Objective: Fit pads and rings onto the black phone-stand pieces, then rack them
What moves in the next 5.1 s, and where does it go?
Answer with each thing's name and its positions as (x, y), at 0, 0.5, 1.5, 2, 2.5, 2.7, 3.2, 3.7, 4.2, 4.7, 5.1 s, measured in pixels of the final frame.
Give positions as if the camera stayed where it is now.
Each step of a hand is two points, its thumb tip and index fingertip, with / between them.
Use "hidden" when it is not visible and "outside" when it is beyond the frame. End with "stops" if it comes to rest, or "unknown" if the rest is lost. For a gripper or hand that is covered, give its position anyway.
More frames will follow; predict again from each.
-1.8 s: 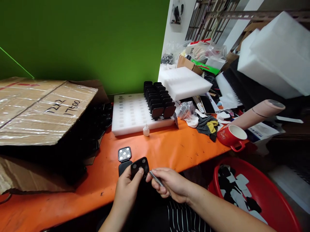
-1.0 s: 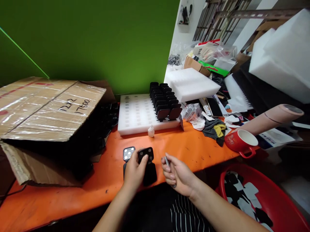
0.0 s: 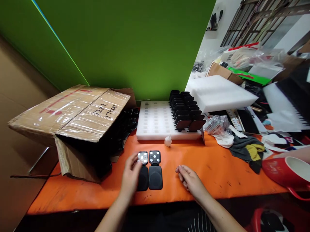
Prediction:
black hinged phone stand: hidden hidden (165, 174) (146, 164) (172, 192) (175, 188) (177, 190) (174, 185) (171, 180) (170, 180) (171, 188)
black hinged phone stand: hidden hidden (183, 171) (192, 181) (193, 178) (195, 176) stops
silver stack of disc magnets: (178, 169) hidden hidden hidden (204, 196) (199, 199) (191, 192) (182, 184) (178, 189) (176, 189) (179, 179)
left hand: (139, 161)/(138, 154) (125, 154)/(127, 151) (165, 183)/(165, 181) (143, 163)/(143, 163) (176, 189)/(172, 177) (179, 184)/(179, 178) (182, 189)/(180, 181) (177, 202)/(175, 177) (178, 194)/(174, 173) (179, 196)/(172, 173) (175, 209)/(170, 174)
right hand: (178, 165)/(176, 172) (178, 166)/(176, 173) (189, 164)/(196, 170) (195, 160)/(197, 166) (203, 196)/(192, 182) (201, 202)/(188, 185) (191, 185)/(187, 186) (176, 188)/(179, 186) (171, 188)/(173, 190) (171, 192)/(173, 194) (175, 177)/(172, 186)

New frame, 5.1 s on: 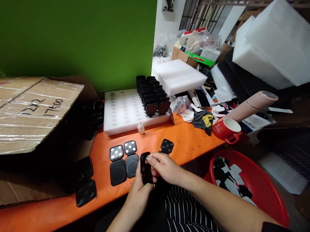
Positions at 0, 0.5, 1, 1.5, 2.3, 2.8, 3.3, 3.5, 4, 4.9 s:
black hinged phone stand: (147, 169) (148, 171) (143, 170) (139, 171) (147, 165) (144, 150) stops
black hinged phone stand: (165, 151) (165, 151) (165, 151) (165, 151) (165, 151) (165, 151) (166, 154) (176, 151) (151, 166) (144, 162)
silver stack of disc magnets: (151, 159) (155, 164) (151, 164) (156, 176) (162, 161) (177, 146) (180, 139) (188, 132) (155, 153) (152, 155)
left hand: (151, 186)/(145, 158) (152, 180)/(151, 166) (144, 176)/(147, 164) (142, 168)/(143, 167) (146, 161)/(148, 154) (154, 155)/(156, 145) (155, 165)/(157, 152) (159, 164)/(159, 152) (153, 171)/(154, 152) (150, 175)/(147, 152)
right hand: (147, 159)/(146, 168) (147, 165)/(151, 172) (147, 163)/(154, 172) (149, 163)/(147, 174) (158, 153)/(159, 162) (173, 147)/(172, 145) (174, 136)/(180, 141) (179, 132)/(185, 138) (155, 152)/(154, 154) (149, 162)/(147, 153)

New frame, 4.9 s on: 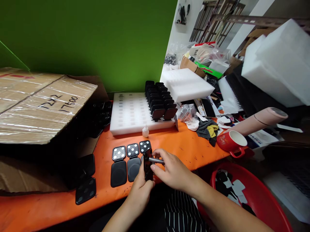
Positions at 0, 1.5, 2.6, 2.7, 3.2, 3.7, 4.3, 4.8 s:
black hinged phone stand: (148, 166) (148, 166) (148, 171) (148, 172) (141, 174) (148, 183) (150, 185) (156, 169)
silver stack of disc magnets: (156, 160) (153, 163) (153, 161) (152, 162) (152, 165) hidden hidden (174, 165)
left hand: (152, 181)/(151, 156) (151, 180)/(147, 156) (148, 186)/(149, 158) (146, 186)/(150, 159) (145, 170)/(147, 162) (146, 186)/(155, 170) (149, 184)/(155, 173) (155, 164)/(156, 157)
right hand: (153, 167)/(151, 157) (147, 172)/(151, 168) (152, 162)/(151, 170) (152, 165)/(152, 172) (150, 162)/(150, 173) (152, 169)/(156, 177) (151, 170)/(155, 180) (163, 167)/(166, 171)

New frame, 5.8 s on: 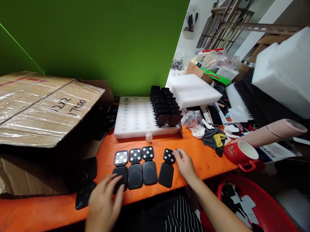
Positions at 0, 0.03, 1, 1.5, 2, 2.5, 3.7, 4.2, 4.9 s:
black hinged phone stand: (167, 168) (167, 168) (163, 164) (165, 165) (162, 163) stops
black hinged phone stand: (88, 182) (88, 182) (92, 183) (94, 193) (124, 183) (135, 175) (149, 178) (133, 174) (147, 176)
silver stack of disc magnets: hidden hidden hidden hidden hidden hidden (163, 154) (168, 173) (152, 173)
left hand: (122, 188)/(121, 177) (116, 188)/(114, 179) (96, 191)/(85, 182) (94, 193)/(85, 183) (126, 184)/(128, 171) (140, 177)/(138, 167) (147, 195)/(149, 174) (129, 166)/(130, 158) (152, 188)/(148, 165)
right hand: (174, 151)/(173, 156) (175, 151)/(174, 156) (164, 160)/(159, 161) (166, 160)/(162, 162) (163, 158)/(158, 160) (165, 159)/(159, 160) (155, 156)/(159, 160) (163, 177)/(162, 181) (150, 178)/(149, 179)

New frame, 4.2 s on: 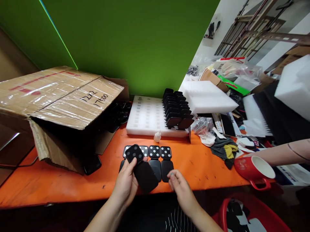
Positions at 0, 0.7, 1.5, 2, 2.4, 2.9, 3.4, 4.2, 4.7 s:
black hinged phone stand: (141, 168) (154, 172) (153, 171) (153, 175) (154, 172) (154, 179) (157, 184) (158, 187) (150, 174)
silver stack of disc magnets: (173, 173) (158, 170) (156, 178) (155, 175) (157, 183) hidden hidden hidden (158, 179)
left hand: (138, 159)/(139, 153) (157, 184)/(155, 162) (157, 183)/(153, 161) (154, 193)/(154, 162) (154, 185)/(153, 163) (149, 198)/(156, 167) (152, 195)/(158, 174) (149, 195)/(163, 178) (152, 174)/(155, 169)
right hand: (168, 176)/(166, 179) (157, 174)/(155, 175) (151, 182)/(154, 187) (156, 173)/(152, 180) (151, 186)/(154, 191) (159, 173)/(156, 182) (156, 179)/(162, 190) (161, 177)/(164, 187) (158, 175)/(155, 185)

